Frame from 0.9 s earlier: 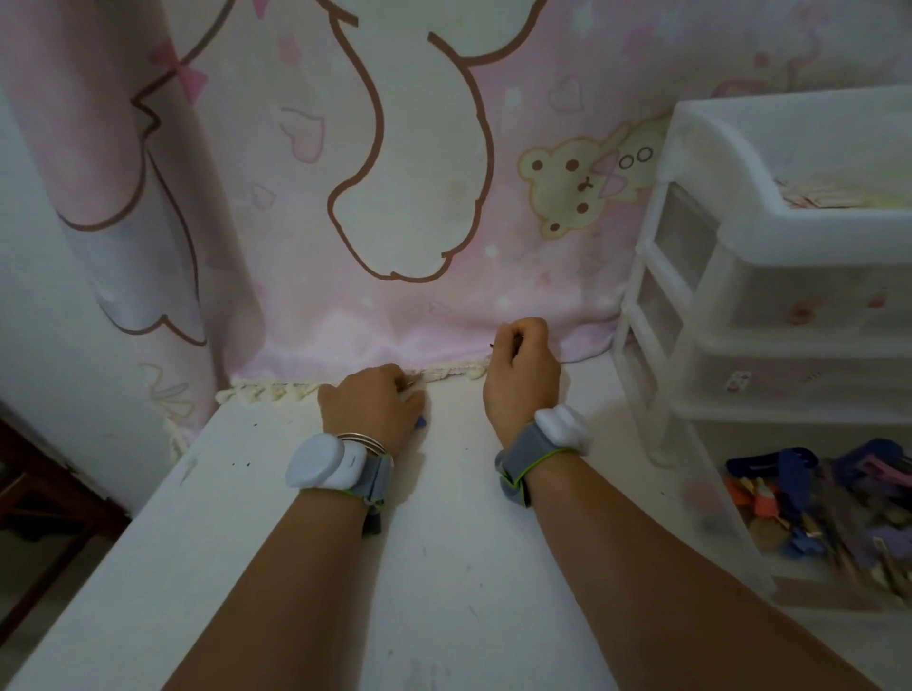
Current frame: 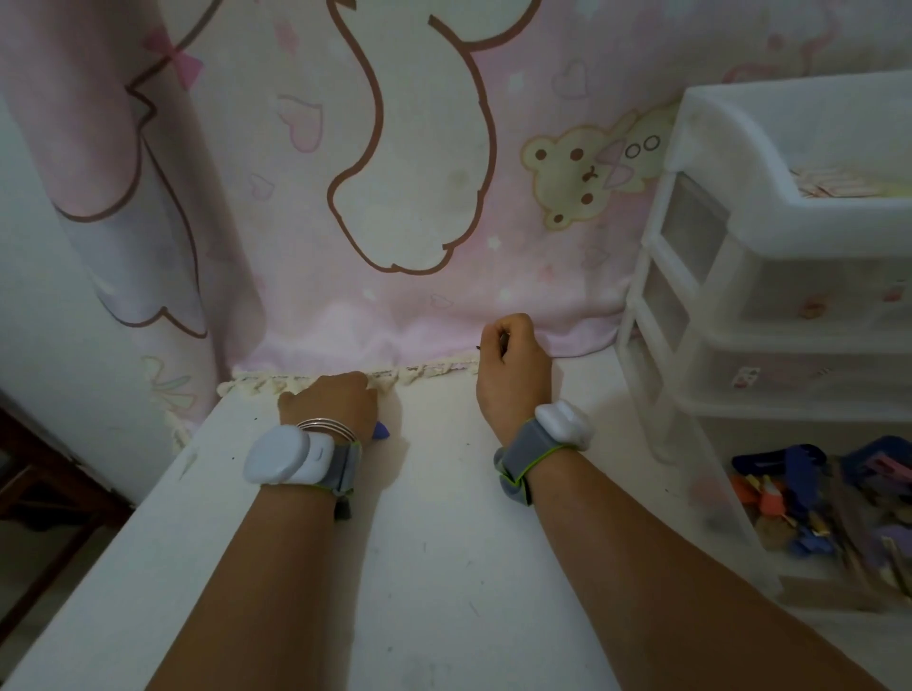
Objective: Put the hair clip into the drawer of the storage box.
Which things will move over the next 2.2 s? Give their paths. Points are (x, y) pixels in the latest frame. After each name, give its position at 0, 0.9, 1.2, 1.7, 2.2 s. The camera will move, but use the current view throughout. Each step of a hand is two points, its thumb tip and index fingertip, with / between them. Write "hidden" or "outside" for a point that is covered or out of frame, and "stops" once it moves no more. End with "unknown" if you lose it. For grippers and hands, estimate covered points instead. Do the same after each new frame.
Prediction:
blue hair clip: (379, 430) outside outside outside outside
small dark metal hair clip: (502, 342) (761, 437) (897, 488) hidden hidden
translucent plastic drawer of hair clips: (815, 517) (815, 517) (815, 517) (844, 557) (812, 499)
left hand: (366, 389)/(362, 406) (760, 337)/(757, 414) (797, 441)/(747, 444) outside outside/(866, 207)
right hand: (493, 320)/(492, 337) (830, 450)/(829, 463) (908, 496)/(865, 471) outside outside/(905, 503)

